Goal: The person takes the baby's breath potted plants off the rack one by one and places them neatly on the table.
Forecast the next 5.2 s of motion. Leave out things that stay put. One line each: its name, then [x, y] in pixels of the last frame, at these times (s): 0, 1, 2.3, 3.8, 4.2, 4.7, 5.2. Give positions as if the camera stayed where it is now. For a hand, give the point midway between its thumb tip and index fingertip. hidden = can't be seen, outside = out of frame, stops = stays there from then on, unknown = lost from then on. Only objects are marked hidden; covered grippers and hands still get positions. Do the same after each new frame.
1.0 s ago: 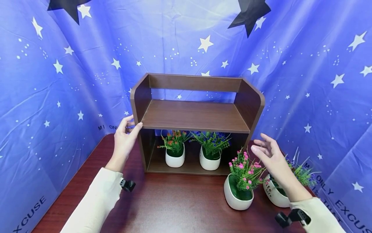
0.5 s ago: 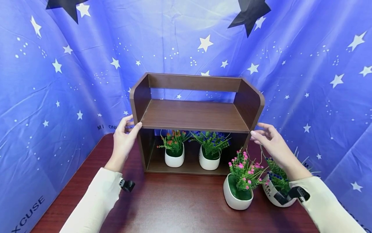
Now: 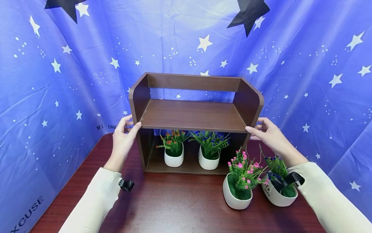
left hand: [138, 119] [138, 132] [180, 174] [210, 152] [212, 152] [211, 154] [210, 156]

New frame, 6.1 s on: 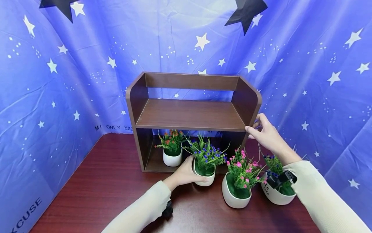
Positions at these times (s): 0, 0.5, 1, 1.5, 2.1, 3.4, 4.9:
white pot with blue flowers: [205, 166] [202, 177] [199, 182] stops
left hand: [206, 168] [202, 177] [198, 182] [198, 184] [194, 182] [168, 158] [179, 151]

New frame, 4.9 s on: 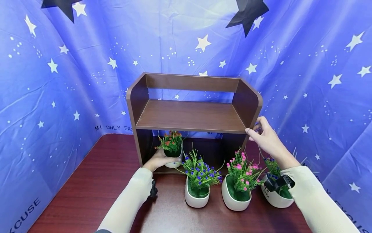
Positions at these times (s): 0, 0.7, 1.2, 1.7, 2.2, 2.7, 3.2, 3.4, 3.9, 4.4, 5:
white pot with orange flowers: [173, 151] [173, 152] [171, 153] [167, 156] [165, 162] [162, 168] [157, 173] [156, 175] [151, 179] stops
left hand: [179, 152] [179, 155] [176, 158] [174, 163] [172, 164] [167, 169] [164, 175] [162, 175] [157, 180] [155, 183] [152, 179]

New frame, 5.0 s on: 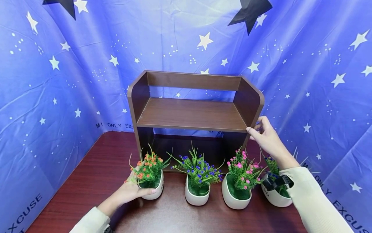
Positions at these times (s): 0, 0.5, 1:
left hand: [153, 177] [147, 172] [142, 169]

